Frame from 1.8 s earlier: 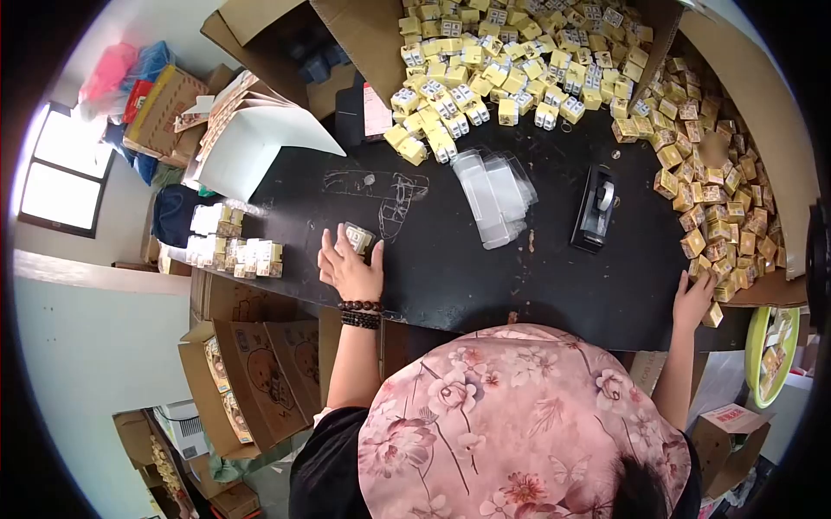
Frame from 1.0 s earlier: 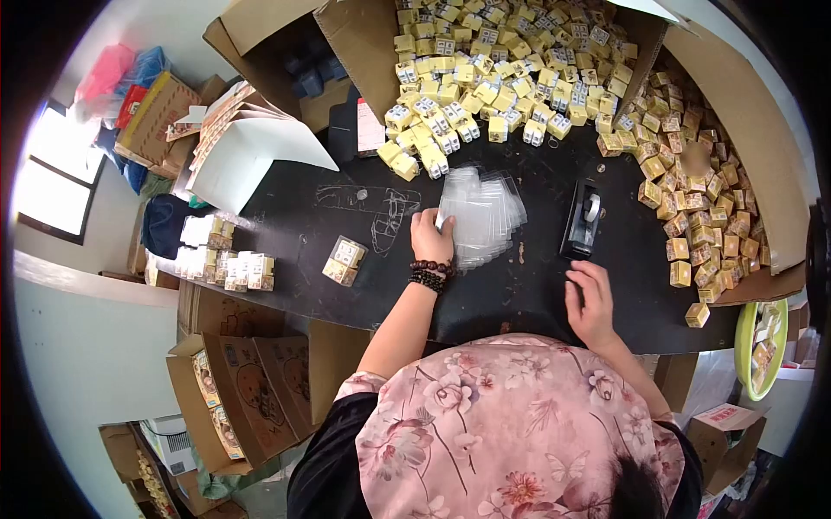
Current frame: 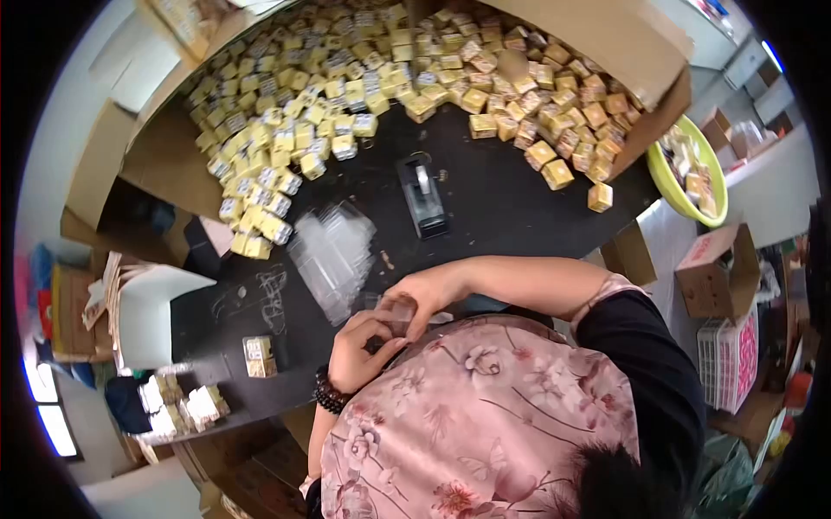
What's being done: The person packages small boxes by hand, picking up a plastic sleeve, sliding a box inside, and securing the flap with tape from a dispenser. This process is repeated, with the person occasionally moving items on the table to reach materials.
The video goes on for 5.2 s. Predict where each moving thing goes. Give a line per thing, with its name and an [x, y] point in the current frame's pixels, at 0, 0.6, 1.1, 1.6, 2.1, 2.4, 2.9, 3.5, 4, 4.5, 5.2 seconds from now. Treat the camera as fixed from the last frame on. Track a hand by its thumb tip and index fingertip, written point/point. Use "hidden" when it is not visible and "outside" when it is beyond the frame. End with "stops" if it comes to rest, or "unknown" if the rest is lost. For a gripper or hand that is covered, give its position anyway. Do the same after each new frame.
clear plastic sleeve: [400, 315] [436, 293] [392, 274] [382, 260] [384, 290] [396, 306] [395, 299] [417, 280] [430, 278] [418, 265] [367, 349]
small orange-yellow box: [557, 174] [551, 180] [419, 264] [387, 259] [379, 276] [393, 292] [392, 284] [420, 260] [434, 257] [424, 248] [346, 368]
left hand: [400, 343]/[390, 337] [411, 328]/[415, 300] [387, 303]/[381, 272] [387, 302]/[386, 281] [382, 303]/[355, 269] [389, 311]/[378, 273] [388, 297]/[360, 267] [413, 267]/[412, 246] [432, 263]/[430, 244] [419, 272]/[425, 252] [353, 381]/[351, 337]
right hand: [413, 341]/[388, 322] [550, 185]/[555, 167] [422, 273]/[415, 250] [401, 269]/[398, 241] [395, 282]/[380, 260] [402, 286]/[395, 278] [392, 272]/[381, 265] [442, 218]/[441, 219] [451, 227]/[449, 231] [443, 252]/[438, 257] [339, 158]/[334, 134]

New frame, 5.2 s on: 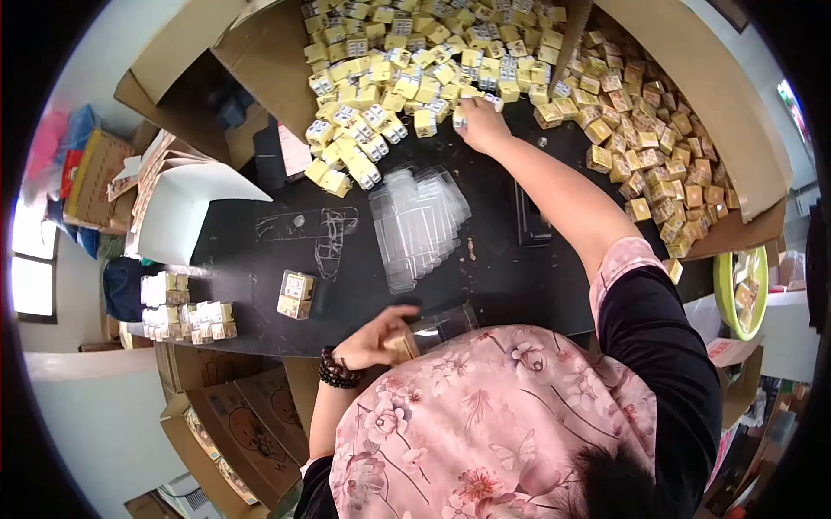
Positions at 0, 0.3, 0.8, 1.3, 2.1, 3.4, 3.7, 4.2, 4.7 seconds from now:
clear plastic sleeve: [430, 333] [384, 310] [448, 291] [469, 318] [495, 332] [525, 329] [546, 298] [542, 267] [547, 270]
small orange-yellow box: [401, 345] [390, 328] [412, 320] [439, 311] [464, 326] [490, 338] [508, 311] [510, 283] [510, 278]
yellow keychain toy with white buttons: [462, 118] [449, 124] [448, 270] [457, 294] [477, 310] [510, 314] [530, 287] [533, 260] [534, 258]
left hand: [403, 361]/[416, 315] [400, 344]/[393, 306] [425, 296]/[421, 250] [458, 314]/[436, 262] [479, 337]/[464, 273] [489, 298]/[494, 271] [509, 264]/[522, 257] [524, 241]/[534, 228] [518, 257]/[521, 219]
right hand: [459, 129]/[462, 102] [449, 131]/[451, 113] [458, 247]/[461, 252] [479, 300]/[478, 298] [480, 306]/[480, 293] [511, 299]/[500, 293] [544, 266]/[539, 258] [555, 233]/[552, 234] [546, 261]/[540, 265]

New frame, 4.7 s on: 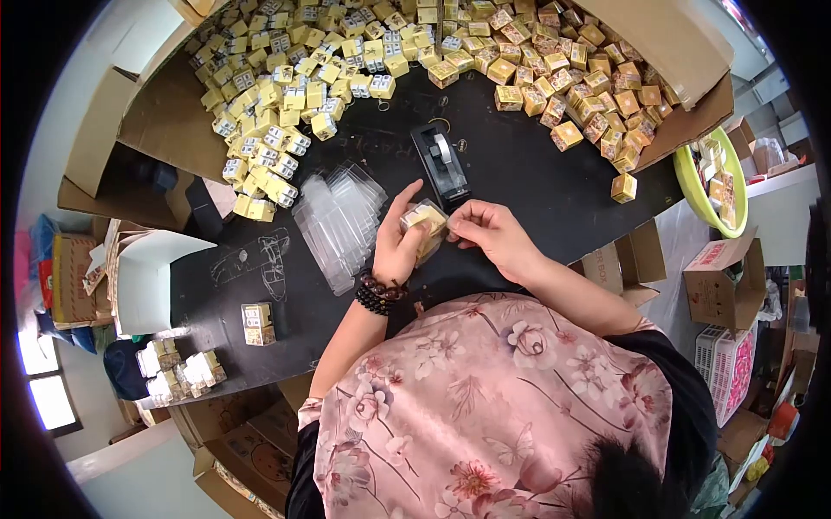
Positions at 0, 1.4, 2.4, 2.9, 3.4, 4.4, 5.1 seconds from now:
filled clear plastic package: [258, 323] [258, 323] [197, 324] [166, 346] stops
clear plastic sleeve: [425, 231] [308, 309] [213, 317] [179, 338] stops
small orange-yellow box: [426, 248] [318, 321] [216, 327] hidden hidden hidden hidden
yellow keychain toy with white buttons: [423, 222] [302, 303] [213, 312] [178, 336] stops
clear plastic sleeve: hidden hidden hidden hidden [303, 252] [319, 237] [442, 279]
left hand: [426, 224]/[421, 185] [281, 300]/[285, 283] [229, 322]/[183, 324] [191, 343]/[164, 346] [274, 269]/[255, 259] [328, 248]/[306, 239] [416, 282]/[409, 280]
right hand: [454, 220]/[450, 225] [409, 265]/[397, 235] [405, 269]/[394, 249] [388, 268]/[379, 251] [374, 278]/[367, 264] [393, 258]/[392, 243] [455, 287]/[418, 288]

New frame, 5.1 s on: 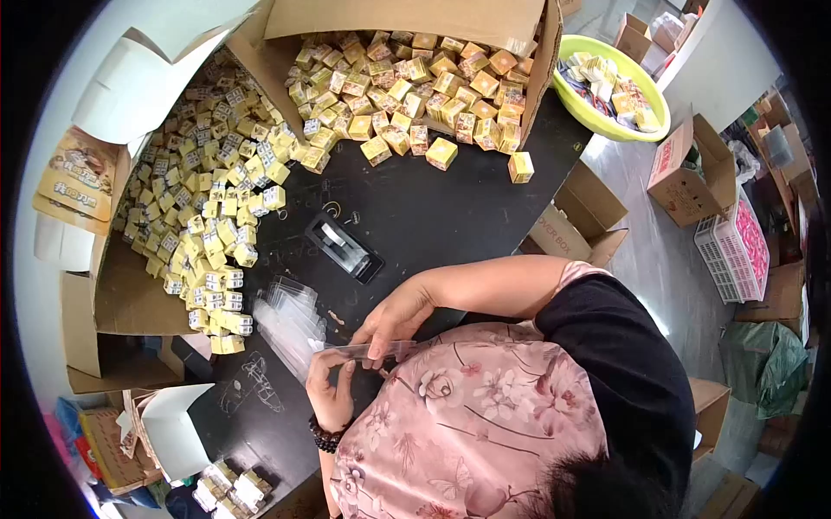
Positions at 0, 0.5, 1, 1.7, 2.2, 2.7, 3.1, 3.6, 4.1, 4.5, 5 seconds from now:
clear plastic sleeve: [367, 352] [391, 348] [361, 324] [320, 336] [323, 351] [338, 368] [333, 362] [329, 363] [308, 376] [278, 368] [307, 368]
small orange-yellow box: [521, 167] [521, 167] [423, 246] [330, 326] [322, 338] [335, 349] [332, 344] [326, 346] [296, 389] [286, 381] [315, 375]
yellow keychain toy with white buttons: [274, 197] [274, 197] [274, 197] [274, 197] [274, 197] [274, 197] [274, 197] [274, 197] [273, 199] [251, 278] [295, 347]
left hand: [351, 362]/[344, 363] [377, 379]/[381, 370] [351, 347]/[347, 327] [328, 357]/[335, 349] [325, 365]/[304, 350] [338, 364]/[322, 341] [335, 355]/[302, 339] [328, 358]/[309, 340] [289, 395]/[288, 373] [288, 384]/[268, 364] [328, 379]/[288, 356]
right hand: [372, 357]/[357, 365] [480, 197]/[482, 174] [423, 259]/[418, 226] [342, 336]/[326, 312] [335, 344]/[317, 319] [335, 342]/[332, 339] [324, 340]/[321, 335] [328, 335]/[316, 339] [280, 205]/[268, 188] [260, 281]/[238, 265] [308, 343]/[289, 337]

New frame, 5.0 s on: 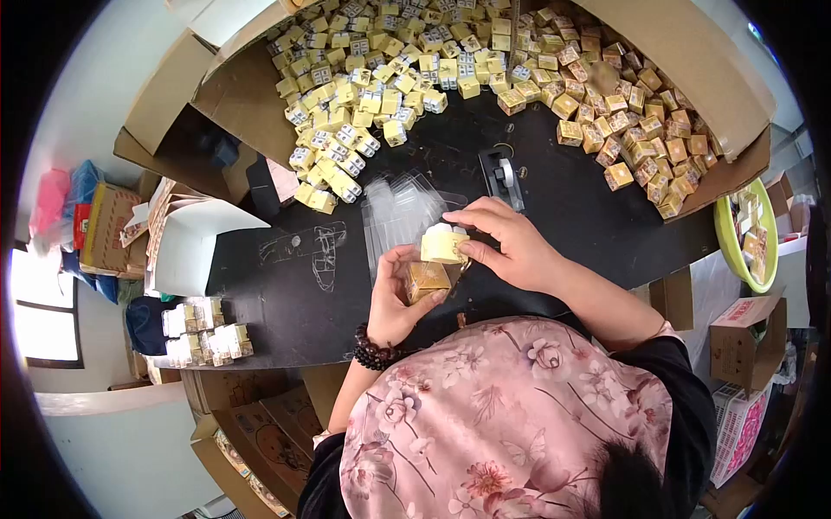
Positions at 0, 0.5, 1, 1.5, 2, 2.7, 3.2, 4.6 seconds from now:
clear plastic sleeve: [434, 271] [454, 275] [471, 277] [481, 280] [487, 279] [501, 253] [503, 249] [499, 243]
small orange-yellow box: [427, 282] [443, 290] [467, 303] [480, 304] [484, 300] [496, 268] [496, 263] [503, 261]
yellow keychain toy with white buttons: [444, 244] [457, 268] [471, 270] [479, 272] [487, 271] [503, 246] [503, 243] [497, 232]
left hand: [443, 293]/[417, 247] [460, 298]/[434, 249] [472, 301]/[449, 236] [483, 290]/[463, 251] [482, 288]/[469, 244] [505, 253]/[502, 228] [497, 261]/[504, 237] [500, 237]/[487, 217]
right hand: [464, 249]/[449, 231] [478, 271]/[471, 259] [486, 270]/[481, 241] [487, 266]/[490, 258] [499, 253]/[490, 251] [525, 211]/[522, 212] [527, 238]/[523, 241] [521, 231]/[519, 234]

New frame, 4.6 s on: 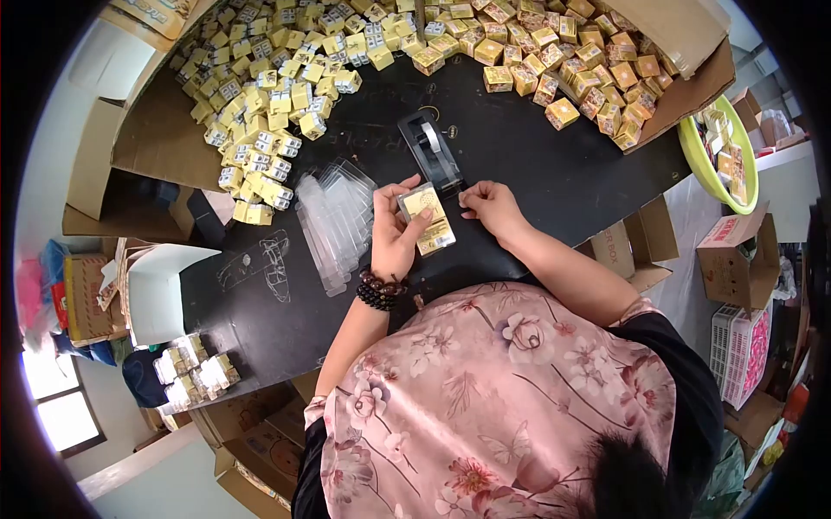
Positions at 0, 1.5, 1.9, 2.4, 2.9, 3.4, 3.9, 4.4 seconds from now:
clear plastic sleeve: [426, 219] [246, 335] [241, 332] [193, 336] [197, 341] [197, 341] hidden hidden
small orange-yellow box: [435, 237] [256, 338] [252, 337] [224, 344] [201, 350] [201, 350] hidden hidden
yellow keychain toy with white buttons: [422, 208] [244, 330] [240, 329] [191, 333] [195, 337] [195, 337] hidden hidden
clear plastic sleeve: hidden hidden hidden hidden [316, 232] [372, 252] [430, 261] [453, 277]
left hand: [429, 211]/[411, 192] [263, 342]/[227, 322] [257, 333]/[230, 327] [201, 327]/[190, 330] [322, 236]/[299, 237] [374, 260]/[345, 243] [422, 282]/[413, 280] [422, 300]/[430, 279]
right hand: [460, 195]/[459, 199] [398, 271]/[406, 267] [404, 263]/[411, 262] [409, 255]/[415, 255] [412, 263]/[418, 260] [391, 249]/[397, 249] [433, 285]/[403, 263] [554, 129]/[583, 112]

